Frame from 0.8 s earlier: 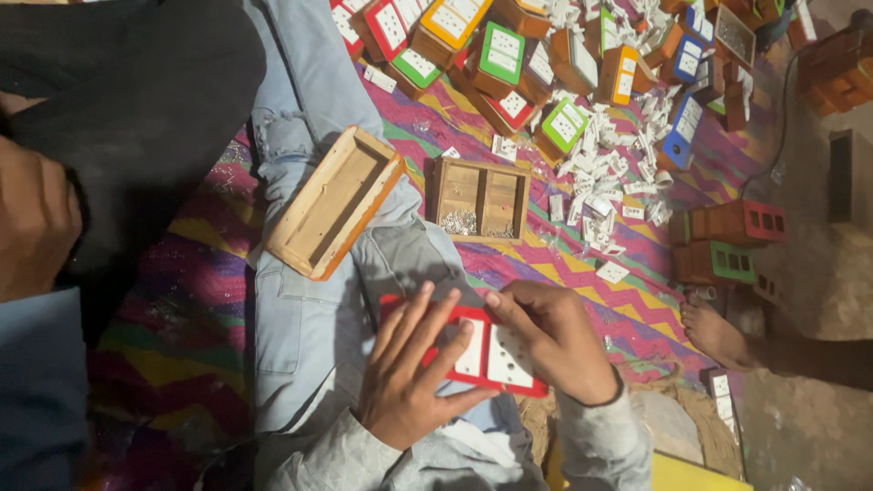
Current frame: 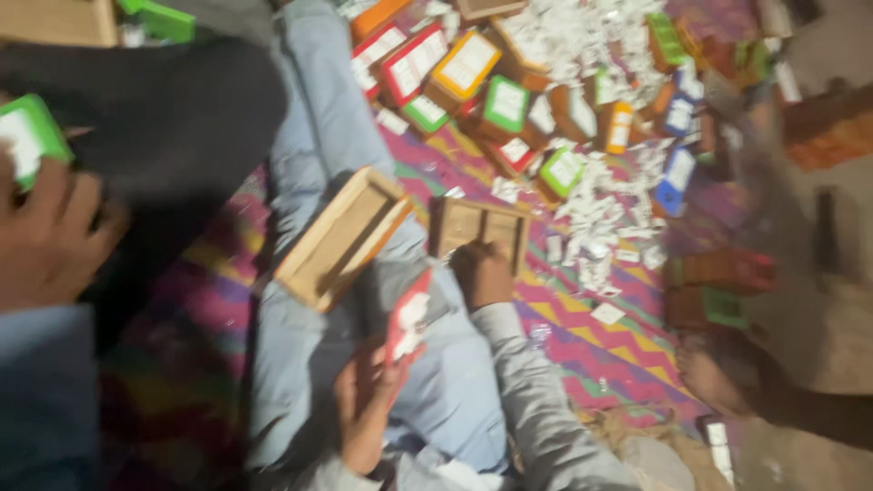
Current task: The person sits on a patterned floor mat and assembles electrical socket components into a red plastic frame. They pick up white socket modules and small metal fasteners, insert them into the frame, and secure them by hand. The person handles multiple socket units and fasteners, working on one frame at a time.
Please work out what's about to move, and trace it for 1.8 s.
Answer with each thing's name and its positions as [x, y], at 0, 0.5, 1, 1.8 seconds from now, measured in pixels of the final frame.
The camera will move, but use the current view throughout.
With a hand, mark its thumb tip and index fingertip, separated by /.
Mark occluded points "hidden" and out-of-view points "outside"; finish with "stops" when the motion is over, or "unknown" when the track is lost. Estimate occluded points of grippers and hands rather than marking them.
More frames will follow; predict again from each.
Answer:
red plastic socket frame: [406, 321] [395, 335] [394, 334] [382, 336]
left hand: [391, 370]/[392, 341] [364, 338]/[393, 314] [285, 355]/[281, 337] [139, 215]/[130, 210]
right hand: [450, 259]/[449, 259] [461, 234]/[466, 242] [426, 328]/[427, 315] [398, 349]/[404, 332]

